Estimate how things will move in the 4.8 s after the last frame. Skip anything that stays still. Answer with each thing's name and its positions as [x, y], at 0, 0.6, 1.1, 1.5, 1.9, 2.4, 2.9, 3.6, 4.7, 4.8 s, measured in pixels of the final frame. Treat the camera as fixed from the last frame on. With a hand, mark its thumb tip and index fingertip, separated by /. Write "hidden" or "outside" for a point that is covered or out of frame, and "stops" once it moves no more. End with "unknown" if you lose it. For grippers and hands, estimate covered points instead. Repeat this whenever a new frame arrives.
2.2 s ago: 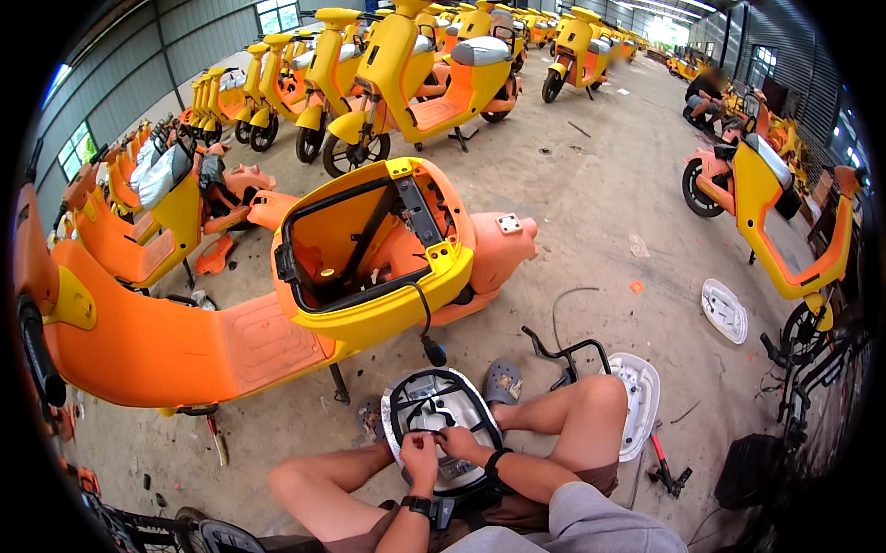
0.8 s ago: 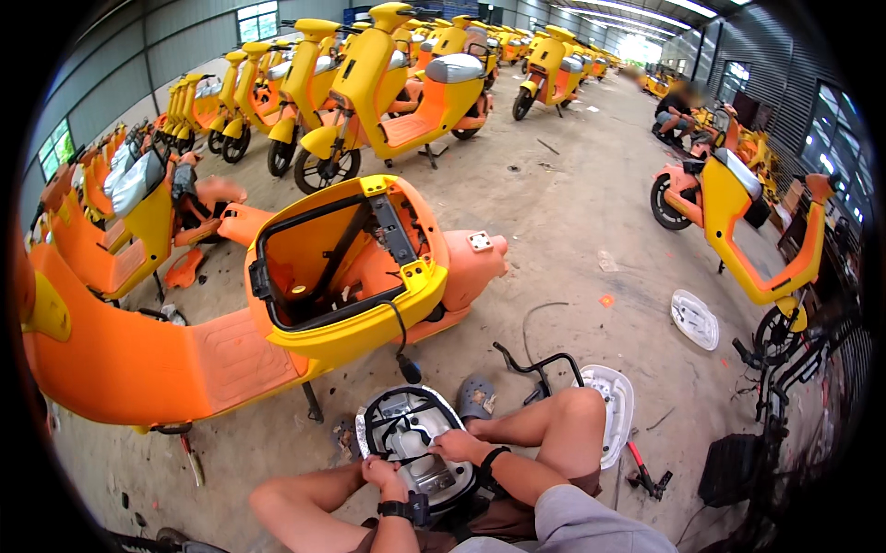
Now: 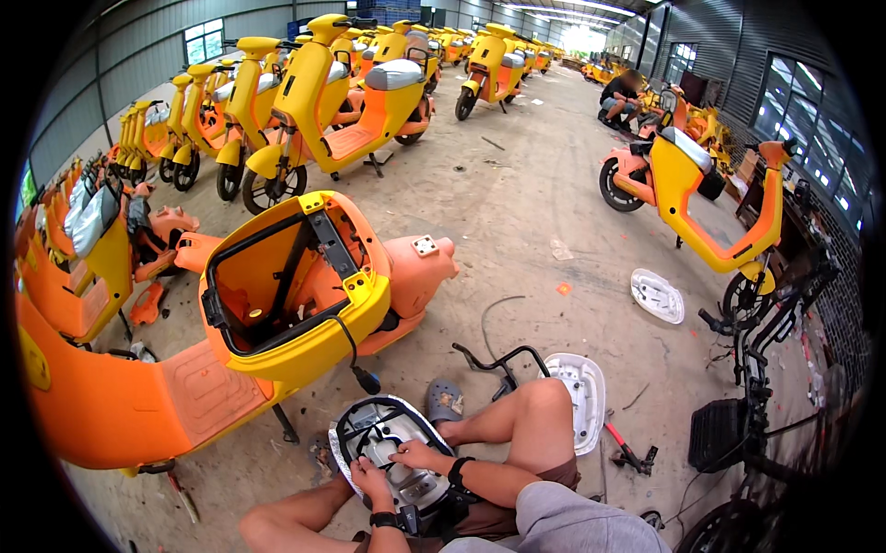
silver scooter seat with white base and black rim: [393, 455] [398, 456] [399, 448] [399, 451] [397, 455] [400, 449] [398, 447] [398, 450] [369, 429] [370, 425]
black cable with connector: [383, 465] [399, 462] [406, 458] [405, 459] [406, 462] [408, 458] [407, 455] [412, 456] hidden hidden
left hand: [359, 458]/[366, 461] [385, 458]/[390, 460] [397, 457]/[399, 459] [393, 456]/[399, 461] [395, 460]/[399, 464] [398, 459]/[400, 461] [397, 454]/[402, 457] [400, 454]/[403, 454] [337, 462]/[338, 465] [335, 461]/[336, 463]
right hand: [387, 456]/[400, 462] [396, 463]/[401, 460] [404, 461]/[414, 459] stops

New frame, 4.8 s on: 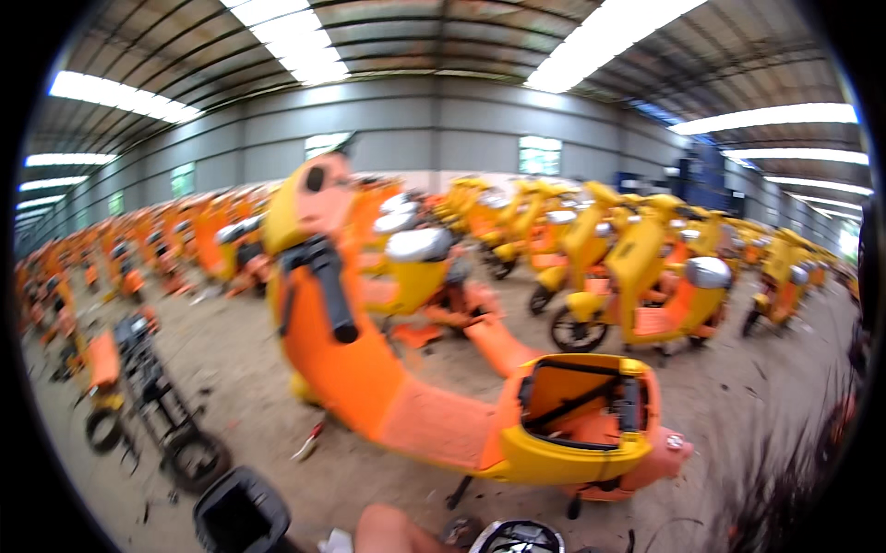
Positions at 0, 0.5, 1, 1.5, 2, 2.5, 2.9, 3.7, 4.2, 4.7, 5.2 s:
silver scooter seat with white base and black rim: [518, 541] [534, 542] [526, 536] [527, 539] [517, 535] [532, 536] [524, 535] [523, 537] [518, 543] outside outside
left hand: [468, 540]/[464, 542] [469, 531]/[463, 533] [471, 536]/[465, 538] [466, 528]/[460, 529] [465, 538]/[459, 539] [474, 528]/[469, 530] [484, 541]/[478, 542] outside outside outside outside

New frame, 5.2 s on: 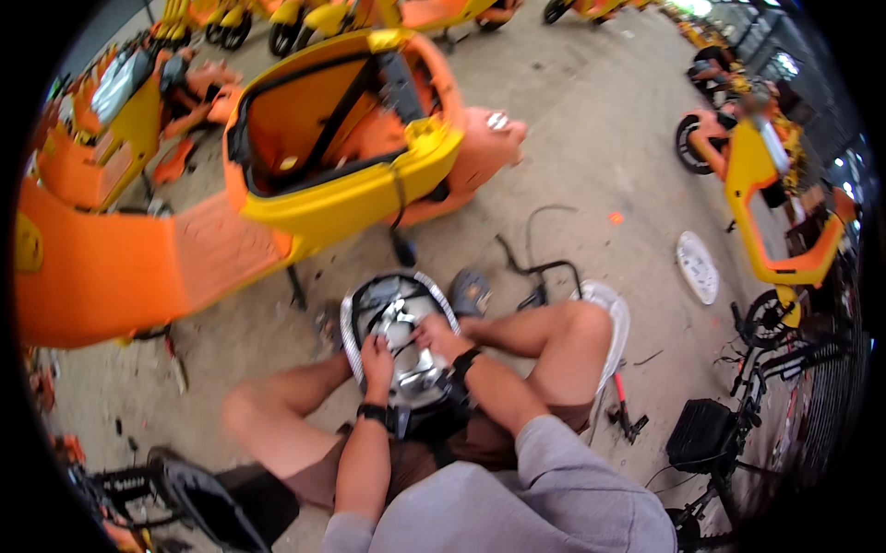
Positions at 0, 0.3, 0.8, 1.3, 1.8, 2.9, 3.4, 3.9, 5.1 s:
black cable with connector: [400, 346] [406, 348] [417, 341] [402, 341] [402, 349] [407, 343] [409, 339] [404, 337] [419, 325]
left hand: [379, 335]/[383, 343] [382, 341]/[387, 347] [402, 339]/[406, 345] [389, 343]/[394, 346] [385, 342]/[391, 345] [394, 332]/[393, 333] [408, 335]/[409, 338] [370, 333]/[381, 340] [426, 335]/[424, 334]
right hand: [417, 323]/[415, 329] [425, 320]/[424, 328] [425, 318]/[426, 327] [407, 342]/[408, 336] [401, 353]/[404, 349] [403, 346]/[405, 343] [410, 346]/[411, 343] [420, 315]/[413, 319] [429, 309]/[426, 309]

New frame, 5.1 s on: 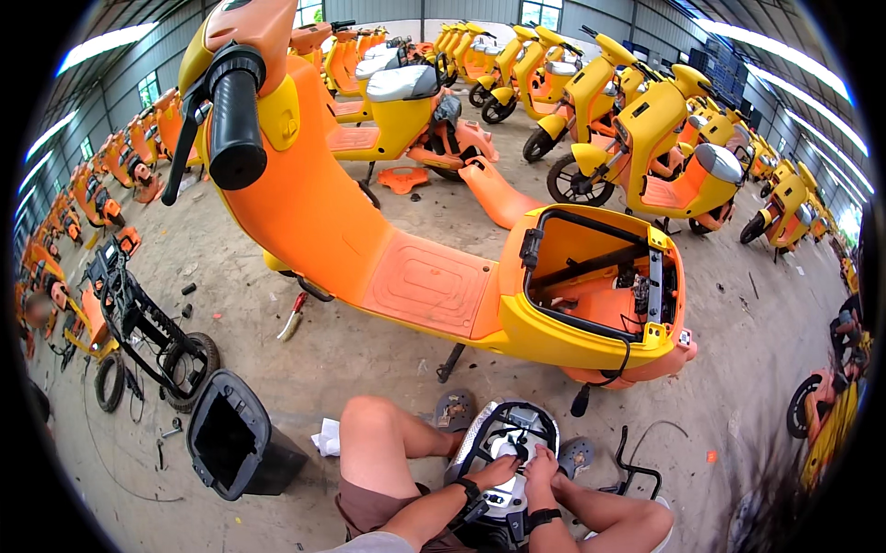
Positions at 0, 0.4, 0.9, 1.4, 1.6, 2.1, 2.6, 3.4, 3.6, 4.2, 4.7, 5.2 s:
right hand: [539, 448]/[536, 445] [523, 445]/[522, 442] [503, 445]/[503, 445] [535, 441]/[539, 422] [527, 458]/[522, 437] [522, 459]/[520, 451] [528, 474]/[522, 469] [549, 461]/[552, 463] [544, 455]/[540, 444] [522, 466]/[519, 458] [515, 464]/[515, 459] [514, 462]/[515, 462]

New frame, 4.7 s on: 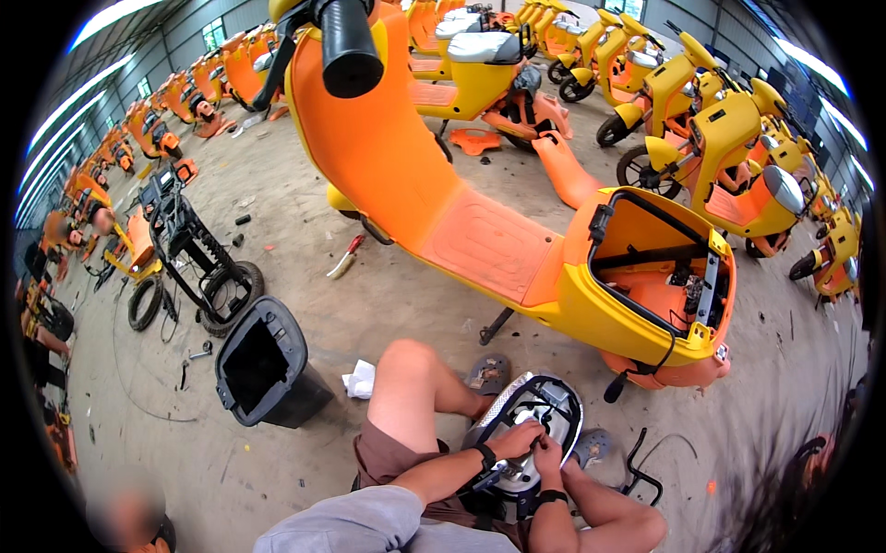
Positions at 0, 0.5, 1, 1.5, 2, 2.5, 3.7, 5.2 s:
black cable with connector: [537, 437] [539, 434] [536, 437] [534, 437] [538, 439] [542, 435] [518, 436] [514, 434]
left hand: [531, 441]/[541, 436] [532, 439]/[536, 435] [531, 438]/[539, 428] [527, 435]/[538, 427] [532, 440]/[538, 434] [525, 433]/[528, 434] [506, 441]/[502, 441] [511, 436]/[509, 433]
right hand: [534, 441]/[536, 436] [534, 439]/[535, 439] [540, 437]/[539, 431] [539, 436]/[535, 432] [544, 436]/[542, 432] [558, 434]/[556, 432] [538, 430]/[535, 427] [527, 425]/[524, 431]

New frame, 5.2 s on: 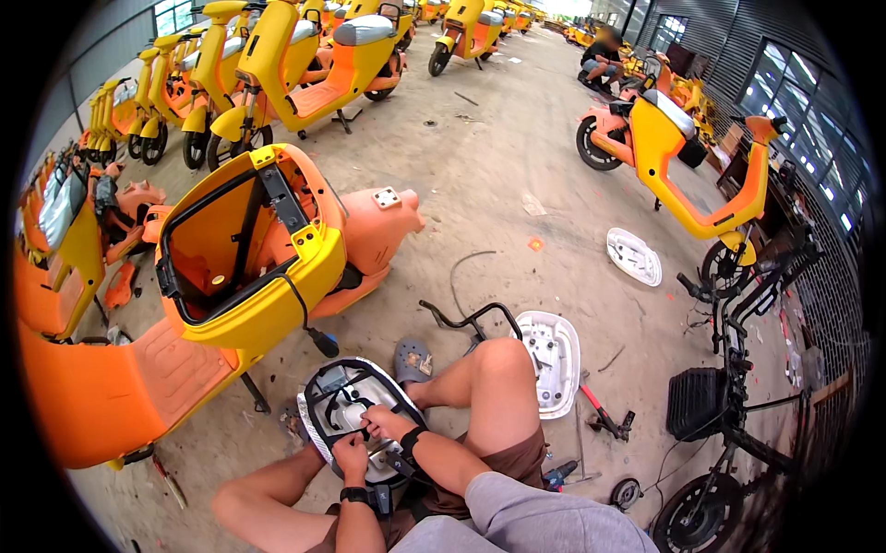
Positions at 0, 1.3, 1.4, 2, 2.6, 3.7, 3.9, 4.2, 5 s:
left hand: [360, 435]/[358, 434] [361, 435]/[355, 436] [362, 434]/[356, 435] [321, 427]/[316, 425] [330, 425]/[320, 419] [348, 427]/[342, 418] [353, 425]/[353, 423] [358, 430]/[354, 431] [362, 434]/[351, 427]

